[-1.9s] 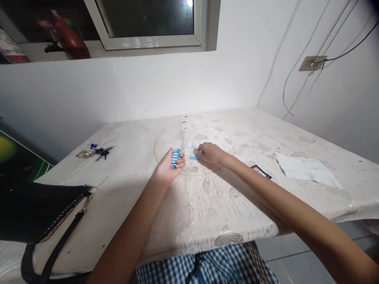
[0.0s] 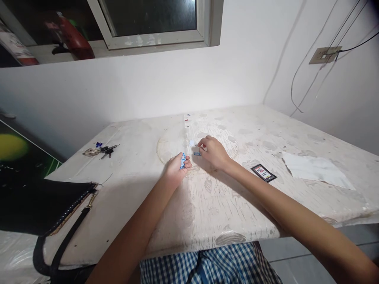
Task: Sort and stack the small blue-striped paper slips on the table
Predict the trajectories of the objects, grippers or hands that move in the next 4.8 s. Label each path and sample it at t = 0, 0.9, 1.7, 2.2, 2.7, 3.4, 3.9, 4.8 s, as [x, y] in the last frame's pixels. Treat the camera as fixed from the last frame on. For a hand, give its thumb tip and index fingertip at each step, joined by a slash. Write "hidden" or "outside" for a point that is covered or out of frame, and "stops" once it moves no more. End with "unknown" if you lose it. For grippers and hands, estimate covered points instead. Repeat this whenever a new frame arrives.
bunch of blue-striped paper slips: [183, 161] [183, 162] [182, 161] [172, 158] [171, 158] [165, 156] [169, 157] [188, 166]
white-backed paper slip: [192, 143] [192, 143] [192, 143] [187, 142] [183, 138] hidden hidden [188, 156]
left hand: [185, 155]/[183, 154] [182, 153]/[183, 153] [184, 153]/[184, 154] [173, 151]/[172, 152] [172, 152]/[171, 153] [168, 150]/[167, 149] [170, 151]/[169, 150] [189, 153]/[192, 154]
right hand: [201, 148]/[198, 147] [198, 151]/[193, 146] [200, 139]/[197, 134] [189, 145]/[190, 144] [187, 148]/[187, 142] [182, 139]/[184, 138] [189, 140]/[187, 139] [189, 161]/[183, 151]

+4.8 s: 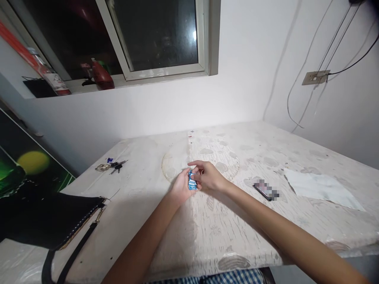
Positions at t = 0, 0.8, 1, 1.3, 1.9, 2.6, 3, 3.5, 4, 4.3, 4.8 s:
bunch of blue-striped paper slips: [192, 182] [192, 174] [193, 176] [196, 175] [199, 177] stops
left hand: [193, 169]/[196, 170] [184, 164]/[188, 165] [187, 165]/[189, 165] [192, 169]/[191, 165] [193, 172]/[194, 165] [195, 171]/[196, 165] [197, 171]/[198, 166] [196, 177]/[198, 166] [198, 180]/[200, 163] [198, 180]/[200, 163] [198, 179]/[198, 160]
right hand: [193, 177]/[187, 167] [197, 174]/[193, 170] [199, 177]/[191, 172] [199, 178]/[196, 173] [201, 180]/[199, 177] [202, 178]/[200, 177] [202, 179]/[200, 178] [203, 178]/[201, 177] [204, 178]/[199, 175] [204, 178]/[199, 178] [202, 177]/[201, 177]

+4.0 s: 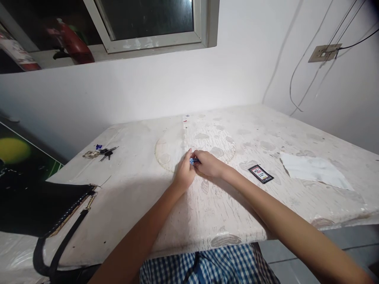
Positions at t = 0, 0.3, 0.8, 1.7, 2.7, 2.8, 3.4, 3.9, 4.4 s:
bunch of blue-striped paper slips: [193, 161] [193, 161] [194, 160] [194, 160] [193, 162] [193, 162] [188, 154] stops
left hand: [191, 166]/[194, 149] [191, 166]/[193, 148] [191, 165]/[191, 146] [192, 165]/[192, 145] [192, 165]/[193, 148] [192, 164]/[194, 151] [191, 150]/[192, 155] [192, 155]/[196, 154] [194, 153]/[191, 157]
right hand: [198, 163]/[192, 161] [198, 163]/[192, 163] [196, 163]/[195, 163] [199, 163]/[193, 160] [197, 164]/[194, 165] [197, 164]/[195, 165] [192, 157]/[191, 159] [192, 160]/[191, 150] [193, 155]/[191, 153]

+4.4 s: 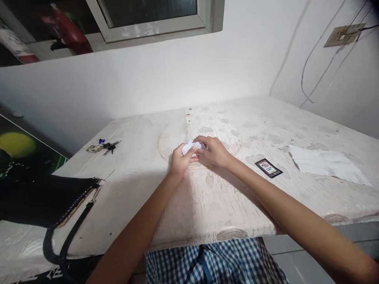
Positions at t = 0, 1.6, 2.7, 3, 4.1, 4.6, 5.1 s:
right hand: [197, 148]/[194, 146] [193, 161]/[190, 140] [202, 164]/[193, 145] [200, 153]/[191, 148] [212, 125]/[204, 120] [200, 152]/[192, 139] [202, 142]/[197, 132]

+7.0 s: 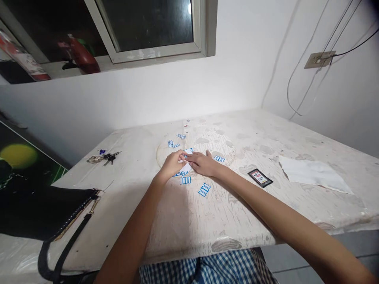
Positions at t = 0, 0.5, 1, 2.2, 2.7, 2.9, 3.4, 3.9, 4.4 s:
bunch of blue-striped paper slips: [185, 166] [186, 157] [195, 144] [195, 144] [195, 144] [195, 144] [188, 154] [186, 168] [189, 161]
blue-striped paper slip: [173, 144] [175, 142] [176, 138] [185, 130] [190, 135] hidden hidden hidden hidden
left hand: [186, 161]/[189, 156] [174, 145]/[174, 138] [173, 146]/[176, 142] [187, 136]/[187, 134] [185, 141]/[189, 142] [184, 145]/[188, 146] [178, 171]/[182, 153] [186, 169]/[192, 155] [189, 153]/[188, 148]
right hand: [191, 163]/[183, 161] [188, 163]/[184, 156] [187, 161]/[181, 154] [175, 170]/[176, 170] [176, 174]/[176, 173] [176, 177]/[175, 175] [204, 177]/[205, 156] [194, 177]/[187, 163] [195, 161]/[190, 158]

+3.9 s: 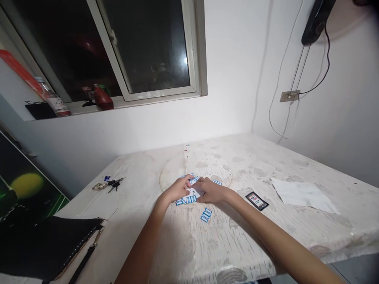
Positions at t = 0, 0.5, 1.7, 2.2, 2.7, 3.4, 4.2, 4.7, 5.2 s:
bunch of blue-striped paper slips: [191, 192] [193, 186] [196, 187] [196, 184] [195, 189] [195, 193] [198, 192] [198, 186] [196, 188]
left hand: [190, 193]/[195, 179] [192, 177]/[191, 173] [192, 184]/[194, 175] [193, 185]/[192, 173] [194, 200]/[193, 179] [193, 196]/[197, 188] [203, 201]/[202, 186] [191, 179]/[190, 175] [184, 178]/[192, 176]
right hand: [198, 201]/[191, 187] [198, 185]/[193, 182] [207, 181]/[195, 174] [205, 169]/[197, 169] [197, 186]/[195, 169] [206, 188]/[195, 184] [209, 190]/[199, 190] [206, 177]/[201, 173] unknown

